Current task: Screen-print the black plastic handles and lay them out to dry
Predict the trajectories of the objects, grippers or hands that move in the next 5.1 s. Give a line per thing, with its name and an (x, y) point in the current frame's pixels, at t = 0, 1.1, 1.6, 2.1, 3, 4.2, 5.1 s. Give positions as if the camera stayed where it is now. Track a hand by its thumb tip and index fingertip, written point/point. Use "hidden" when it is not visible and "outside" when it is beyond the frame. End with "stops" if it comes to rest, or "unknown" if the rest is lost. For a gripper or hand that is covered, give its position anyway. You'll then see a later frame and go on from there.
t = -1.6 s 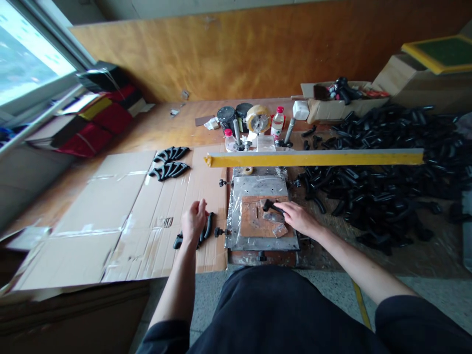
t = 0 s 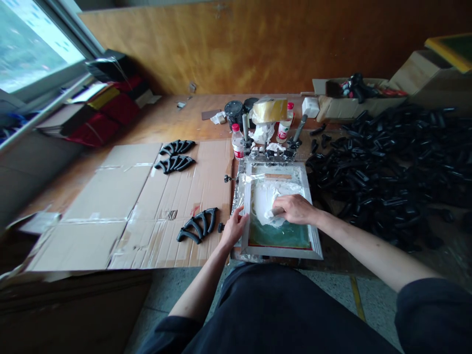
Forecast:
screen-printing frame with yellow edge: (279, 209) (316, 157) (316, 157) (316, 157) (316, 157) (316, 157) (280, 211)
clear ink-covered squeegee: (271, 208) (273, 142) (273, 142) (273, 142) (273, 142) (273, 142) (273, 178)
black plastic handle: (187, 234) (187, 234) (187, 234) (187, 234) (172, 234) (154, 185) (154, 185)
black plastic handle: hidden (270, 208) (185, 238) (183, 239) (181, 240) (148, 188) (148, 188)
black plastic handle: hidden hidden (320, 199) (275, 207) (273, 209) (273, 209) hidden
bunch of black plastic handles: (201, 223) (201, 223) (201, 223) (201, 223) (185, 227) (166, 184) (166, 184)
left hand: (246, 214)/(243, 208) (249, 187)/(258, 190) (192, 233)/(204, 236) unknown
right hand: (278, 213)/(274, 215) (277, 210)/(280, 209) (317, 201)/(316, 199) (284, 208)/(276, 205) (207, 230)/(211, 228) (232, 213)/(230, 199) (275, 183)/(275, 168)

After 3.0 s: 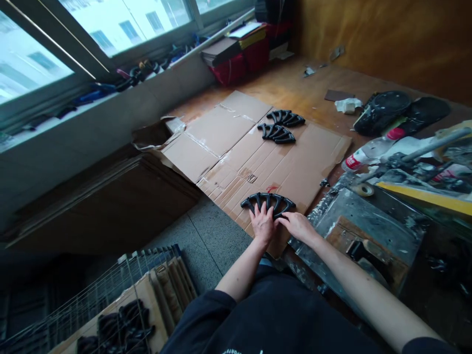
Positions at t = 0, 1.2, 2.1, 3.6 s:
screen-printing frame with yellow edge: (431, 197) (431, 197) (378, 269) outside
clear ink-covered squeegee: outside outside (435, 244) outside
black plastic handle: (256, 202) (252, 144) stops
black plastic handle: (249, 205) (247, 144) stops
black plastic handle: (367, 257) (367, 257) hidden (376, 262)
bunch of black plastic handles: (268, 204) (260, 148) stops
left hand: (279, 220)/(274, 207) (275, 173)/(271, 163) (350, 247)/(340, 223) (450, 215)/(434, 215)
right hand: (280, 219)/(280, 217) (323, 229)/(327, 211) (423, 248)/(445, 232) (399, 271)/(403, 276)

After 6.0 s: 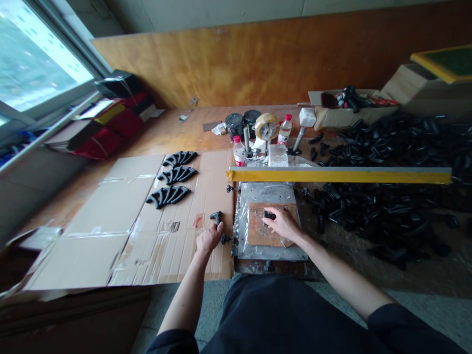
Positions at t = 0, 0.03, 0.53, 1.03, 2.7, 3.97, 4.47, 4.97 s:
screen-printing frame with yellow edge: (324, 174) (324, 174) (324, 174) (297, 218) (323, 168) (318, 169) (283, 219) (282, 219)
clear ink-covered squeegee: (278, 155) (278, 155) (278, 155) (278, 155) (278, 155) (278, 155) (278, 155) (275, 226)
black plastic handle: (270, 215) (270, 215) (269, 220) hidden (218, 228) stops
left hand: (222, 224)/(216, 230) (221, 224)/(216, 231) (232, 183)/(239, 188) (242, 205)/(250, 204) (230, 176)/(247, 175) (230, 173)/(244, 179) (251, 224)/(246, 213) (251, 224)/(247, 215)
right hand: (266, 218)/(265, 208) (268, 217)/(266, 208) (265, 230)/(260, 214) (336, 194)/(325, 196) (296, 205)/(300, 207) (279, 222)/(268, 218) (298, 188)/(300, 174) (283, 229)/(280, 233)

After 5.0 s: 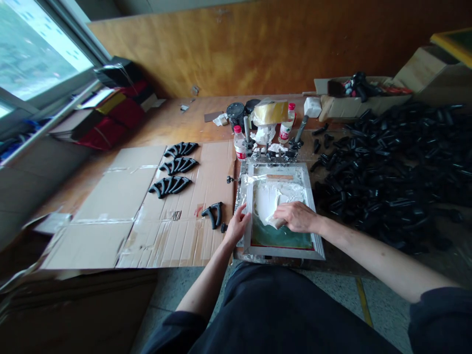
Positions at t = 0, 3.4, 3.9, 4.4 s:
screen-printing frame with yellow edge: (281, 210) (307, 158) stops
clear ink-covered squeegee: (273, 215) (278, 145) stops
white wiping tissue: hidden hidden (303, 146) (301, 187)
right hand: (282, 219)/(278, 223) (295, 155)/(296, 162) (304, 144)/(298, 150) (304, 194)/(298, 190)

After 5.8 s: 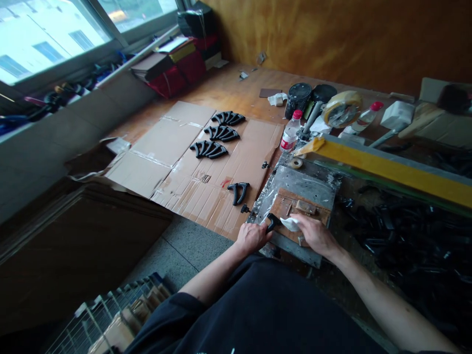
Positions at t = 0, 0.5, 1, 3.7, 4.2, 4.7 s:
screen-printing frame with yellow edge: (391, 169) (391, 169) (391, 169) (391, 169) (391, 169) (341, 202)
black plastic handle: (272, 222) (286, 224) (296, 225) hidden hidden (268, 218)
white wiping tissue: (290, 223) (291, 229) (356, 171) (350, 179) hidden hidden
right hand: (299, 222)/(289, 219) (297, 223)/(288, 221) (385, 173)/(364, 175) (357, 175)/(353, 174) unknown

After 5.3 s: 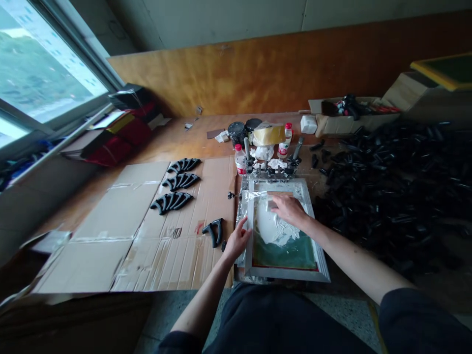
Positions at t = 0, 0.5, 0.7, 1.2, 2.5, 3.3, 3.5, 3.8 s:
screen-printing frame with yellow edge: (282, 229) (283, 228) (284, 228) (298, 210) (310, 176) (312, 188) (297, 211) (284, 228)
clear ink-covered squeegee: (274, 203) (272, 232) (271, 238) (275, 170) stops
left hand: (251, 230)/(247, 218) (251, 230)/(247, 219) (251, 230)/(247, 220) (232, 198)/(245, 198) (220, 206)/(221, 213) (234, 183)/(248, 188) (236, 201)/(249, 205) (250, 232)/(247, 221)
right hand: (272, 210)/(272, 206) (279, 231)/(275, 235) (279, 237)/(272, 238) (319, 171)/(317, 169) (286, 227)/(275, 223) (286, 235)/(282, 236) (326, 197)/(321, 194) (286, 197)/(286, 180)

